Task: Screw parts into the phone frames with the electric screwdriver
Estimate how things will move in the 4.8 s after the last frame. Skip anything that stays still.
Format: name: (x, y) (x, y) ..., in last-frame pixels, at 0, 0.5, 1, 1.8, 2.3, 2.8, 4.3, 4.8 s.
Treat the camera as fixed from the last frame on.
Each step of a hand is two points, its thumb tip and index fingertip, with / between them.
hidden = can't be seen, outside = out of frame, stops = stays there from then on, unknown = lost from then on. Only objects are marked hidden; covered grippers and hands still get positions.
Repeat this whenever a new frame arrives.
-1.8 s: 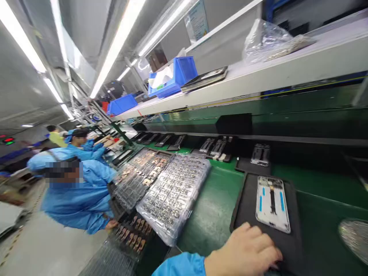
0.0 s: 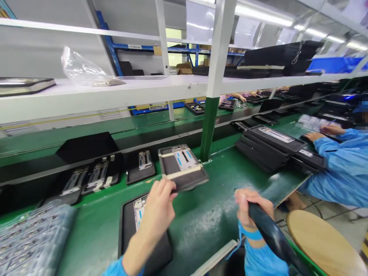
electric screwdriver: (267, 228) hidden hidden (206, 164) (203, 167) (201, 164) hidden hidden
black tray with phone frame: (141, 230) (141, 230) (149, 243) (168, 251) (170, 253) stops
black tray with long tape strips and phone frame: (182, 167) (239, 200) (228, 192) stops
left hand: (169, 192)/(176, 193) (243, 234)/(241, 229) (145, 213)/(151, 198) (166, 218)/(170, 205) (167, 217)/(171, 205) (168, 217)/(172, 205) (136, 245)/(140, 243) outside

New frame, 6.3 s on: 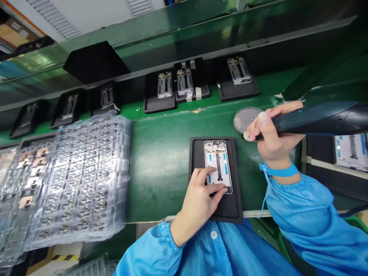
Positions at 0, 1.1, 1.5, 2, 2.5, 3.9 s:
electric screwdriver: (311, 121) (316, 93) (315, 95) (324, 101) (269, 129) (313, 131)
black tray with phone frame: (216, 179) (211, 161) (210, 161) (208, 151) (209, 151) (141, 99)
small black phone part: (227, 189) (224, 172) (224, 171) (222, 159) (223, 159) hidden
left hand: (223, 187)/(225, 187) (215, 170)/(219, 167) (216, 169)/(220, 166) (215, 159)/(218, 158) (217, 159)/(219, 160) (139, 89)/(130, 86)
right hand: (259, 115)/(270, 119) (274, 93)/(282, 99) (272, 95)/(281, 102) (275, 101)/(286, 107) (226, 140)/(234, 139) (260, 120)/(269, 124)

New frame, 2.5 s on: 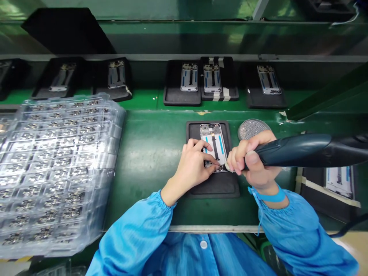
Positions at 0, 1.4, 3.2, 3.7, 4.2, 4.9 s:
electric screwdriver: (299, 152) (329, 158) hidden hidden hidden (321, 123)
black tray with phone frame: (212, 159) (139, 87) (205, 71) stops
black tray with phone frame: (183, 83) (183, 83) (183, 83) (235, 87) (218, 170) (216, 166)
left hand: (214, 166)/(217, 167) (140, 74)/(129, 69) (241, 137)/(245, 128) (223, 125)/(221, 110) (202, 192)/(208, 180) (202, 116)/(203, 115)
right hand: (246, 154)/(250, 153) (277, 137)/(284, 142) unknown

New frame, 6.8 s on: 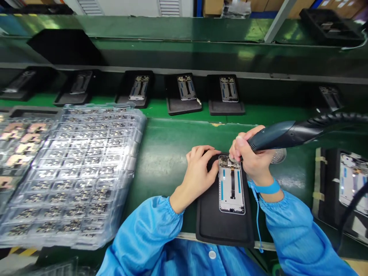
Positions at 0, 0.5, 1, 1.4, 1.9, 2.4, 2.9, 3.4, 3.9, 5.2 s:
electric screwdriver: (276, 136) (299, 145) (324, 156) (348, 165) (350, 162) (347, 159) (365, 147) (350, 140) (348, 141) (327, 172)
black tray with phone frame: (225, 199) (226, 199) (226, 199) (226, 199) (222, 194) (224, 194) (223, 194) (224, 175) (226, 173) (229, 168)
small black phone part: hidden hidden (116, 146) (179, 176) (233, 204) (235, 206) (234, 206) (234, 186) (235, 184) (237, 179)
left hand: (216, 162)/(222, 155) (121, 157)/(121, 163) (123, 139)/(110, 142) (176, 169)/(174, 173) (228, 202)/(239, 191) (232, 207)/(232, 206) (228, 201)/(229, 194) (229, 185)/(231, 178) (230, 182)/(230, 175) (231, 178)/(236, 173)

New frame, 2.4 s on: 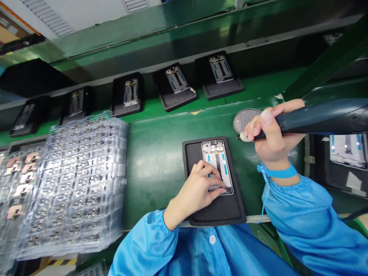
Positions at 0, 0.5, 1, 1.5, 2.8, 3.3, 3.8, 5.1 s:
electric screwdriver: (308, 120) (327, 102) (317, 98) (315, 99) (281, 140) (273, 147) (267, 148) (365, 122)
black tray with phone frame: (213, 181) (212, 181) (209, 163) (210, 160) (210, 156) (210, 156) (209, 155) (249, 57)
small black phone part: (228, 189) (227, 190) (225, 170) (225, 168) (226, 164) (225, 164) (225, 164) hidden
left hand: (225, 191)/(225, 190) (221, 186)/(221, 179) (220, 171)/(220, 163) (220, 168)/(220, 161) (220, 163)/(224, 158) (219, 162)/(226, 156) (220, 162)/(226, 157) (214, 60)/(216, 54)
right hand: (261, 111)/(272, 120) (281, 95)/(290, 105) (272, 97)/(281, 104) (267, 101)/(277, 107) (235, 151)/(240, 148) (229, 156)/(236, 150) (225, 155)/(234, 150) (313, 101)/(314, 115)

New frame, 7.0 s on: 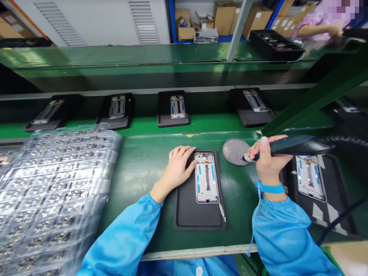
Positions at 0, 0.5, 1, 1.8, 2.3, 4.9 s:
electric screwdriver: (290, 146) (261, 147) (245, 150) (247, 164) (249, 172) (292, 160)
black tray with taped corner and phone frame: (200, 189) (205, 210) (207, 211) (206, 215) (206, 215) (206, 203)
small black phone part: hidden hidden hidden hidden (58, 184) (218, 216)
left hand: (194, 161)/(197, 151) (202, 174)/(204, 163) (204, 176)/(206, 164) (95, 198)/(101, 197) (62, 187)/(55, 198) (213, 212)/(213, 206)
right hand: (261, 137)/(267, 143) (226, 147)/(234, 148) (210, 153)/(220, 152) unknown

